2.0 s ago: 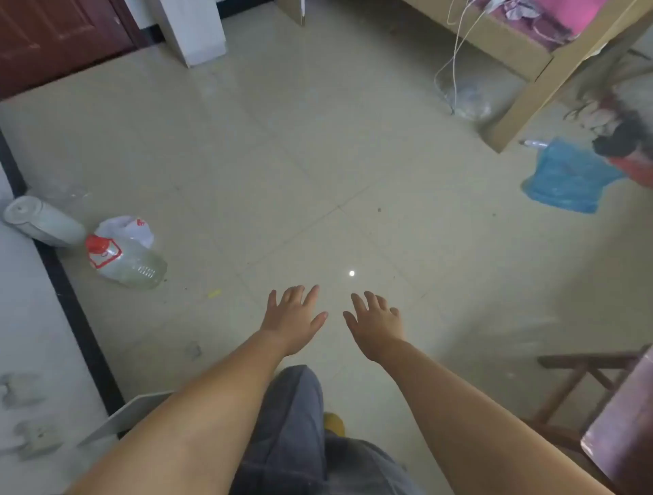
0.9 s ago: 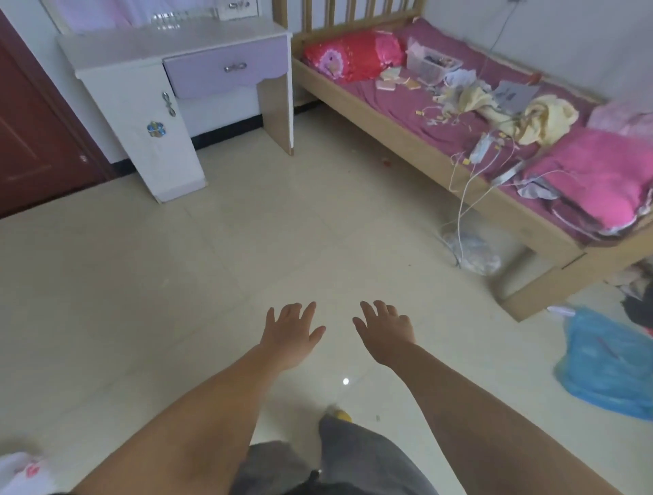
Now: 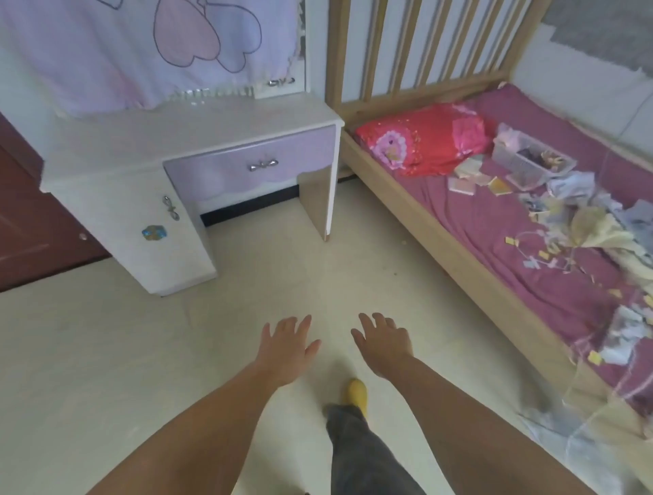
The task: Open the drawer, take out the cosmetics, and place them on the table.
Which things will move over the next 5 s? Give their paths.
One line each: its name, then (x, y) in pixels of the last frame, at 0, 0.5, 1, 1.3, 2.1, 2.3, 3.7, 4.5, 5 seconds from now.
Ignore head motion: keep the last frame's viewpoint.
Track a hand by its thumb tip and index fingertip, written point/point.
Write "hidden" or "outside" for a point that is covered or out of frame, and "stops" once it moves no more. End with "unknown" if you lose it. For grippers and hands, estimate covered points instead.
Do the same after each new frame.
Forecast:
lilac-front wooden drawer: (253, 165) (253, 165) (253, 165) (261, 162) (265, 167) (267, 169) (272, 159) stops
beige concealer tube with black cap: hidden hidden hidden hidden (318, 163) (318, 163) (322, 175) (305, 116) (300, 120)
pale pink tube with black ends: hidden hidden hidden hidden (323, 161) (323, 161) (326, 172) (319, 115) (304, 117)
left hand: (316, 336)/(306, 310) (303, 210)/(289, 202) (262, 175)/(253, 176) (251, 166)/(248, 177) (261, 191)/(266, 194) (263, 195)/(269, 197) (315, 173)/(314, 169) (302, 108)/(301, 104) (294, 106)/(293, 108)
right hand: (356, 329)/(361, 312) (335, 204)/(335, 200) (294, 171)/(291, 169) (281, 162)/(284, 167) (289, 184)/(286, 190) (292, 189)/(288, 196) (326, 167)/(324, 171) (317, 107)/(316, 106) (299, 104)/(299, 108)

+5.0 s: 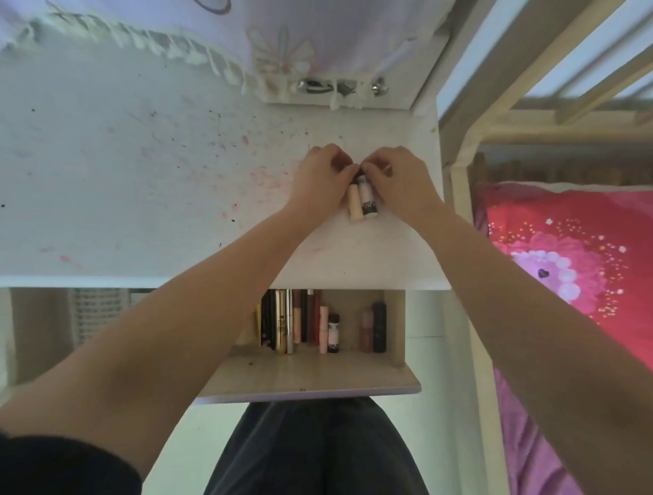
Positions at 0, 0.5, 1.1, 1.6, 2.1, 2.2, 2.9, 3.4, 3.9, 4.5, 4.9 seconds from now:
pale pink tube with black ends: (334, 333) hidden hidden (325, 317) (334, 195) (336, 195) stops
dusty rose lip gloss: (366, 331) hidden hidden (377, 304) (383, 200) (379, 202) (390, 205) stops
slim light pink lip tube: (323, 330) (323, 330) (323, 330) (323, 330) (323, 330) (323, 330) (323, 330) (325, 346) (311, 301) (333, 210) (322, 217)
dark navy lipstick: (380, 327) (380, 327) (380, 327) (380, 327) (380, 327) (380, 327) hidden hidden (395, 293) (411, 205) (411, 202)
left hand: (352, 166)/(348, 165) (338, 337)/(341, 326) (332, 334)/(333, 313) (327, 287)/(326, 283) (337, 165)/(332, 166) (341, 166)/(337, 167) (331, 327)/(328, 318) (318, 331)/(322, 309) (309, 264)/(309, 260) (335, 171)/(335, 171) (314, 194)/(317, 186)
right hand: (368, 163)/(365, 166) (362, 332)/(355, 330) (363, 327)/(356, 308) (376, 271)/(377, 268) (384, 161)/(382, 165) (382, 164)/(378, 164) (375, 342)/(371, 331) (384, 327)/(379, 316) (395, 262)/(400, 260) (417, 171)/(412, 170) (430, 181)/(421, 170)

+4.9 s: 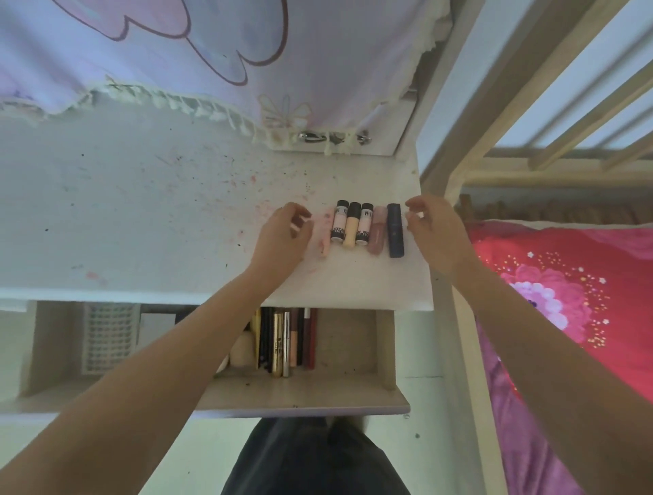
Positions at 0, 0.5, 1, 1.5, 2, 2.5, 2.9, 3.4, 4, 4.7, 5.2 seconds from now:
dark red lip crayon with clear cap: (306, 338) (306, 338) (308, 322) (289, 359) (258, 227) (300, 226) (311, 222) stops
red lip pencil: (312, 339) (312, 339) (324, 341) (335, 384) (285, 223) (308, 227) (318, 221) stops
slim peach makeup tube: (294, 344) (294, 344) (294, 344) (294, 344) (294, 344) (294, 344) (294, 344) (294, 344) (293, 343) (284, 220) (300, 226)
black eyeliner pen: (300, 338) (300, 338) (300, 338) (300, 338) (300, 338) (300, 338) (300, 338) (303, 340) (319, 336) (299, 225) (300, 226)
left hand: (309, 222)/(313, 215) (304, 316)/(303, 320) (306, 332)/(304, 324) (299, 349)/(296, 348) (269, 211)/(259, 219) (309, 208)/(296, 217) (280, 309)/(281, 317) (294, 329)/(292, 325) (297, 349)/(293, 348) (285, 213)/(275, 227) (290, 231)/(288, 234)
right hand: (410, 212)/(402, 203) (315, 330)/(317, 341) (326, 333)/(332, 339) (336, 355)/(340, 367) (287, 218)/(295, 226) (322, 208)/(326, 214) (302, 309)/(305, 314) (301, 337)/(307, 344) (327, 347)/(331, 336) (298, 211)/(307, 197) (309, 226)/(309, 224)

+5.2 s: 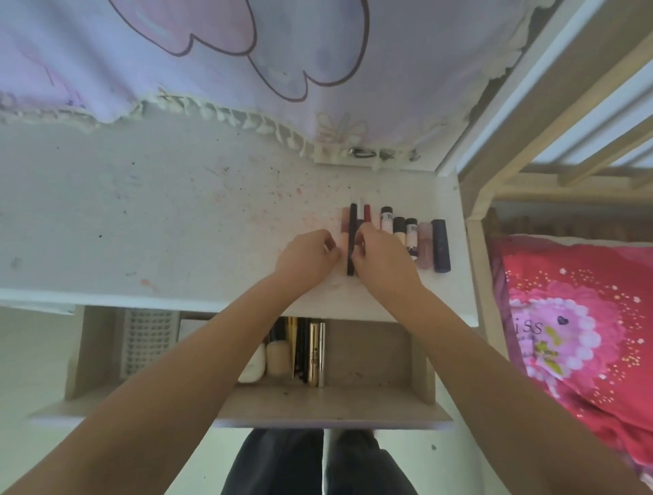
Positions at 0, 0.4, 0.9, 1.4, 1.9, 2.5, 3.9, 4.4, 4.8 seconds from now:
gold mascara tube: (313, 354) (313, 354) (304, 356) (277, 338) (314, 243) (325, 231) stops
slim silver makeup pen: (321, 354) (321, 354) (321, 347) (321, 339) (327, 227) (338, 229) stops
thin black makeup pencil: hidden hidden hidden hidden hidden hidden (283, 349) (293, 231) (304, 231)
long black eyebrow pencil: (306, 351) (306, 351) (306, 351) (306, 351) (306, 351) (306, 351) (331, 352) (310, 235) (311, 236)
left hand: (337, 243)/(332, 246) (310, 341)/(312, 322) (311, 335)/(305, 315) (285, 304)/(290, 280) (318, 212)/(314, 197) (280, 293)/(289, 294) (284, 358)/(287, 353) (294, 216)/(289, 225) (295, 236)/(295, 242)
right hand: (358, 239)/(357, 237) (330, 353)/(334, 353) (327, 347)/(330, 348) (328, 347)/(330, 339) (325, 226)/(336, 209) (308, 327)/(307, 325) (346, 379)/(353, 380) (297, 240)/(299, 223) (304, 250)/(301, 251)

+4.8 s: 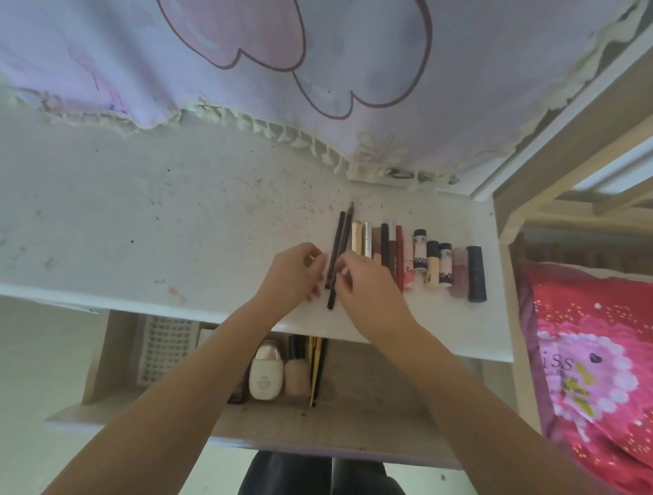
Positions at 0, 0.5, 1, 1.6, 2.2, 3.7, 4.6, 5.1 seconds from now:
yellow makeup brush with brown tip: hidden (311, 343) (310, 334) (307, 346) (278, 240) (305, 287) stops
thin black makeup pencil: hidden (320, 369) (326, 349) (354, 371) (314, 249) (342, 248) stops
yellow makeup brush with fluffy golden tip: hidden hidden hidden hidden hidden hidden (330, 326) (333, 366)
small black brush with gold ferrule: hidden hidden hidden hidden (300, 360) (323, 352) (341, 344) (353, 374)
left hand: (326, 254)/(325, 260) (310, 352)/(310, 353) (303, 354)/(308, 350) (318, 366)/(315, 363) (291, 231)/(280, 244) (311, 341)/(309, 334) (321, 339)/(316, 329) (329, 386)/(318, 397)
right hand: (337, 271)/(333, 272) (324, 360)/(328, 370) (329, 355)/(329, 358) (355, 378)/(354, 367) (309, 235)/(317, 227) (323, 355)/(328, 362) (342, 358)/(342, 362) (351, 388)/(357, 388)

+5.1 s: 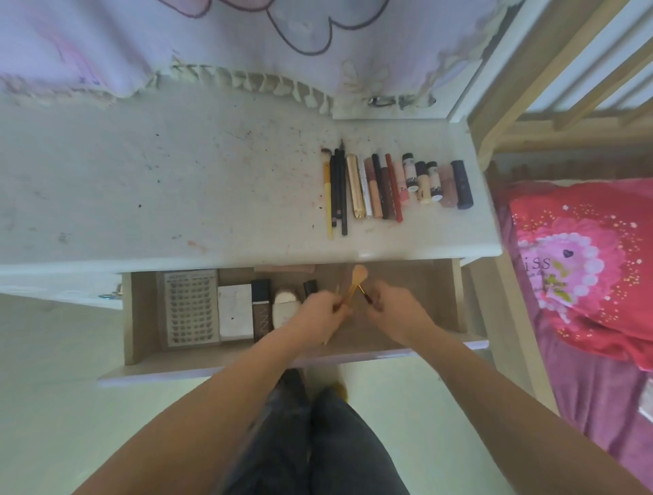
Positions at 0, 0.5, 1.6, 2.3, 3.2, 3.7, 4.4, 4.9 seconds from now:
yellow makeup brush with fluffy golden tip: (347, 299) (296, 188) (322, 185) stops
small black brush with gold ferrule: (367, 298) (314, 186) (329, 188) stops
thin yellow makeup brush: hidden (331, 287) (339, 298) (363, 300) (311, 169) (323, 195) stops
beige foundation bottle with black cap: (311, 289) (311, 289) (320, 313) (334, 317) (292, 100) (315, 105) (321, 103) (321, 103)
dark NARS foundation bottle: (261, 308) (261, 308) (261, 308) (261, 308) (261, 308) (261, 308) (265, 324) (259, 314)
white oval cosmetic bottle: (286, 309) (286, 309) (286, 309) (286, 309) (286, 309) (286, 309) (288, 320) (292, 321)
left hand: (349, 307)/(341, 319) (298, 180)/(288, 176) (321, 299)/(310, 275) (339, 321)/(342, 309) (301, 111)/(296, 100) (322, 110)/(311, 99) (263, 299)/(262, 272) (264, 305)/(264, 274)
right hand: (369, 305)/(373, 304) (308, 175)/(311, 163) (349, 295)/(352, 293) (363, 298)/(364, 290) (301, 177)/(306, 174) (319, 223)/(318, 222) (289, 308)/(290, 287) (291, 314)/(293, 297)

